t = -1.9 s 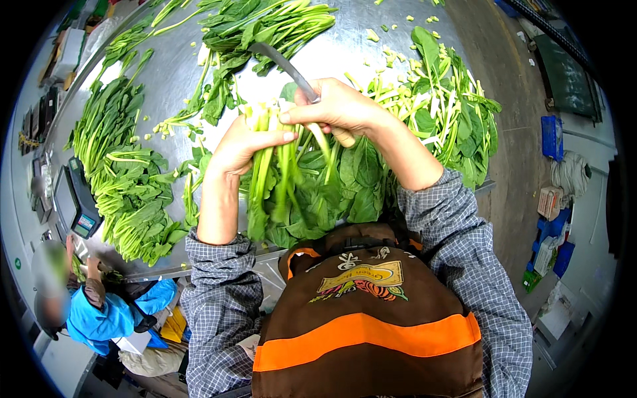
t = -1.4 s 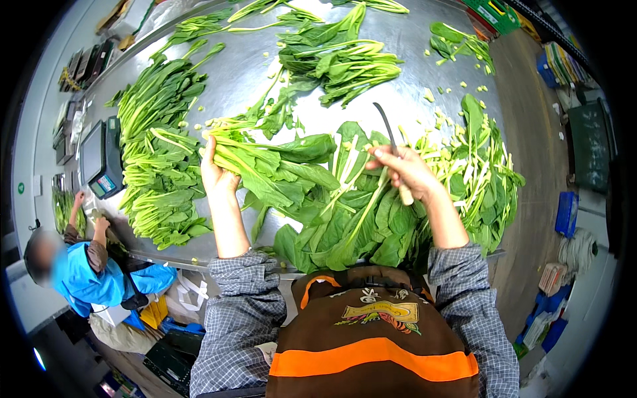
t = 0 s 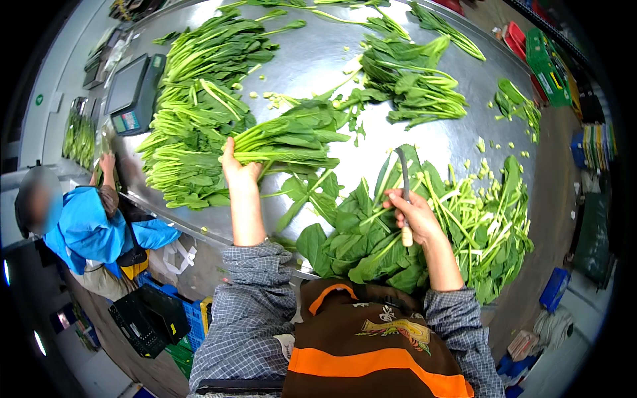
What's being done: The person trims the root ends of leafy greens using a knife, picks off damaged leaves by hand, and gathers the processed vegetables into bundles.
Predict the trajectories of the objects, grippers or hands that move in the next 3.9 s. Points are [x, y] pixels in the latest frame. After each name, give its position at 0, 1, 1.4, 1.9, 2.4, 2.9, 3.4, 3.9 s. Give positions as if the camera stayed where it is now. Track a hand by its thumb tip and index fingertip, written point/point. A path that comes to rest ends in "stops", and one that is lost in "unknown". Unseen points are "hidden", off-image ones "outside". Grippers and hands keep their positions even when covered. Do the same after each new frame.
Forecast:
curved knife with wooden handle: [406, 191] [421, 192] [465, 204] [484, 200] [476, 189] [475, 221] [474, 202] [473, 201]
bunch of leafy greens: [289, 139] [206, 120] [206, 120] [206, 120] [206, 120] [206, 120] hidden hidden
bunch of leafy greens: [426, 103] [426, 103] [429, 101] [443, 131] [449, 208] [437, 235] [431, 237] [433, 238]
left hand: [228, 137]/[241, 132] [224, 100]/[218, 103] [449, 117]/[453, 105] [451, 149]/[459, 135] [471, 191]/[468, 187] [455, 205]/[457, 203] [455, 195]/[448, 197] [456, 196]/[455, 196]
right hand: [392, 195]/[386, 194] [408, 195]/[400, 194] [456, 202]/[446, 200] [478, 206]/[472, 201] [480, 207]/[482, 200] [465, 220]/[463, 217] [464, 202]/[457, 202] [467, 197]/[459, 198]

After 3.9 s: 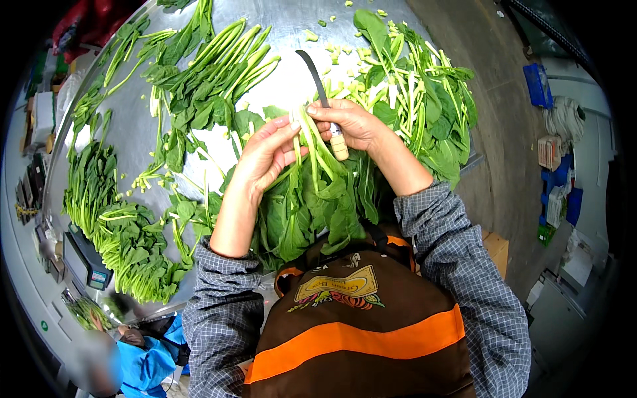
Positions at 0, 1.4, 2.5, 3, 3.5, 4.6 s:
curved knife with wooden handle: [324, 102] [323, 128] [358, 84] [352, 99] [323, 89] [331, 100]
bunch of leafy greens: [309, 179] [301, 179] [259, 109] [285, 167] [301, 165] [314, 165]
left hand: [293, 121]/[299, 118] [297, 124]/[288, 129] [280, 81]/[269, 72] [297, 124]/[290, 109] [314, 136]/[274, 96] [309, 144]/[316, 134]
right hand: [310, 108]/[308, 114] [310, 147]/[312, 140] [356, 96]/[352, 97] [338, 107]/[338, 104] [310, 113]/[317, 116] [329, 126]/[331, 125]

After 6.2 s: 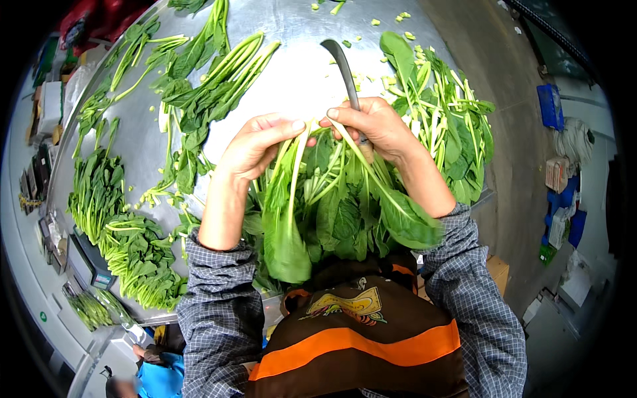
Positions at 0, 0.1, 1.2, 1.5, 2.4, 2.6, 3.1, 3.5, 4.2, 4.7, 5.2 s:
curved knife with wooden handle: [352, 95] [352, 94] [351, 79] [334, 103] [357, 101] [345, 103] [335, 99] [344, 114] [338, 144] [360, 97] [329, 76]
bunch of leafy greens: [287, 194] [268, 183] [260, 98] [279, 160] [299, 176] [304, 200] [280, 201] [275, 199] [259, 218] [252, 102] [281, 133]
left hand: [297, 126]/[307, 125] [291, 117]/[301, 118] [284, 81]/[274, 68] [304, 134]/[302, 110] [300, 113]/[298, 111] [323, 138]/[326, 133] [310, 151]/[307, 143] [293, 154]/[308, 148] [264, 207]/[283, 191] [265, 66]/[242, 62] [299, 98]/[302, 90]
right hand: [329, 113]/[325, 123] [335, 115]/[331, 123] [356, 96]/[352, 90] [347, 114]/[343, 106] [330, 108]/[345, 124] [326, 116]/[336, 127] [329, 132]/[330, 125] [336, 148]/[330, 144] [338, 190]/[329, 172] [356, 111]/[352, 116] [345, 88]/[339, 82]

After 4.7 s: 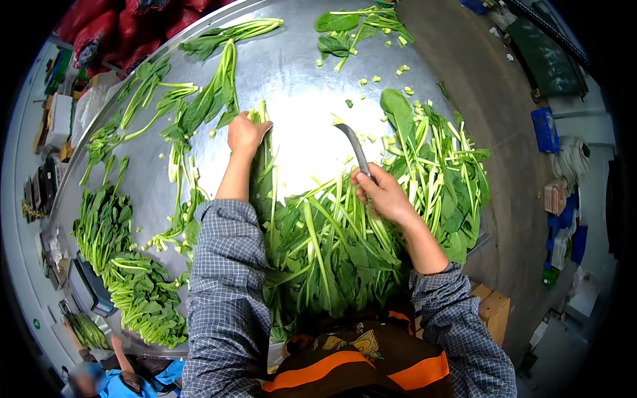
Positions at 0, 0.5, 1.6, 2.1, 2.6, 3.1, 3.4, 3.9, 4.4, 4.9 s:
curved knife with wooden handle: [361, 161] [333, 148] [354, 111] [392, 161] [329, 108] [336, 103] [354, 105] [365, 129] [361, 127] [341, 135]
bunch of leafy greens: [259, 159] [289, 204] [255, 151] [230, 80] [278, 152] [279, 176] [247, 167] [255, 135] [246, 87] [217, 56]
leafy green stalk: [216, 90] [216, 90] [216, 90] [226, 79] [297, 139] [294, 163] [253, 163] hidden hidden hidden
left hand: [272, 123]/[250, 117] [306, 174]/[308, 162] [266, 115]/[260, 108] [237, 59]/[222, 60] [301, 124]/[299, 112] [299, 135]/[295, 118] [219, 110]/[233, 98] [210, 102]/[222, 95] [236, 41]/[230, 47] [253, 39]/[255, 34]
right hand: [357, 175]/[354, 179] [348, 159]/[343, 153] [332, 131]/[332, 126] [379, 172]/[376, 168] [347, 122]/[344, 114] [325, 126]/[327, 122] [337, 125]/[339, 121] [352, 136]/[352, 135] [350, 140]/[350, 140] [334, 148]/[335, 147]

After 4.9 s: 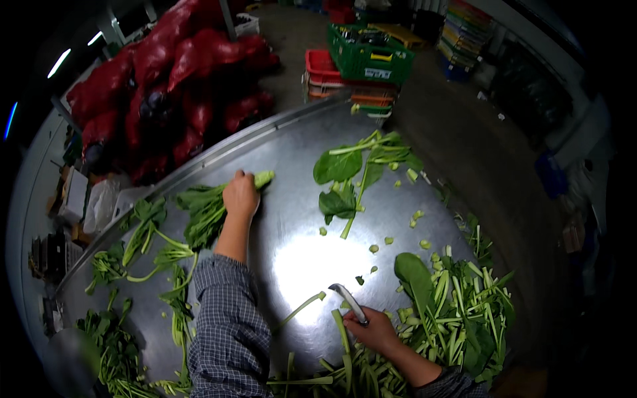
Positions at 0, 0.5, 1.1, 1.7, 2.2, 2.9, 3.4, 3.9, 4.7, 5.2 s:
curved knife with wooden handle: [353, 305] [347, 301] outside outside [410, 348] [371, 366] [360, 364] [456, 363] [499, 303] [449, 369]
bunch of leafy greens: [214, 209] [228, 318] outside outside outside outside outside outside hidden hidden
leafy green stalk: [227, 191] [242, 292] outside hidden hidden hidden hidden hidden hidden hidden
heap of loose leaves and stems: [418, 333] [418, 333] [418, 333] [418, 333] [418, 333] [418, 333] [418, 333] [418, 333] [381, 358] [379, 354]
left hand: [251, 189]/[252, 182] [212, 295]/[199, 279] outside outside outside outside outside outside outside outside
right hand: [346, 322]/[347, 319] [347, 318]/[348, 313] outside outside [392, 374]/[409, 349] [367, 384]/[373, 369] [365, 385]/[370, 373] [443, 382]/[455, 367] [488, 316]/[504, 298] outside/[457, 357]

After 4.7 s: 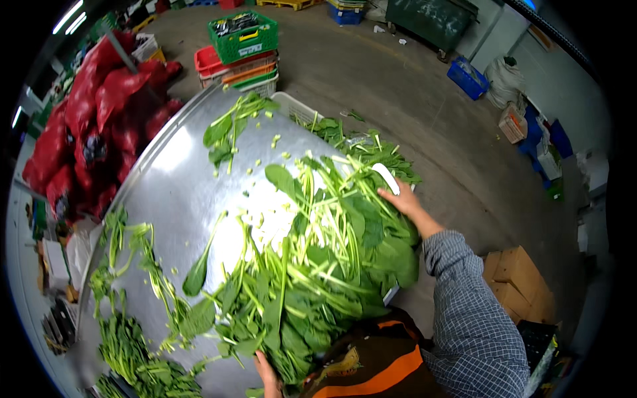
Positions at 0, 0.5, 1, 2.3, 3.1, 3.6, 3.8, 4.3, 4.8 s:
curved knife with wooden handle: [388, 181] [354, 245] [332, 149] [332, 143] [342, 171] [346, 198] [349, 194] [355, 183] [361, 172]
heap of loose leaves and stems: [314, 264] [300, 262] [294, 180] [306, 120] hidden hidden hidden hidden hidden
clump of leaf and stem scraps: [171, 303] [171, 303] [171, 303] [171, 303] [173, 311] [160, 191] [162, 185] stops
small bunch of leafy shoots: [99, 285] [99, 285] [99, 285] [99, 285] [99, 285] [99, 285] [99, 285] [95, 292] [102, 242]
left hand: [254, 352]/[257, 346] [302, 307]/[300, 313] [291, 190]/[288, 210] [213, 144]/[210, 150] [190, 320]/[174, 348] [134, 217]/[127, 220] [104, 274]/[101, 292] [100, 274]/[95, 288] [114, 236]/[110, 236]
right hand: [378, 193]/[396, 177] [354, 276]/[363, 235] [325, 171]/[331, 154] [316, 130]/[315, 134] [333, 174]/[333, 176] [338, 181]/[341, 184] [337, 178]/[342, 182] [343, 172]/[346, 180] [351, 174]/[355, 178]

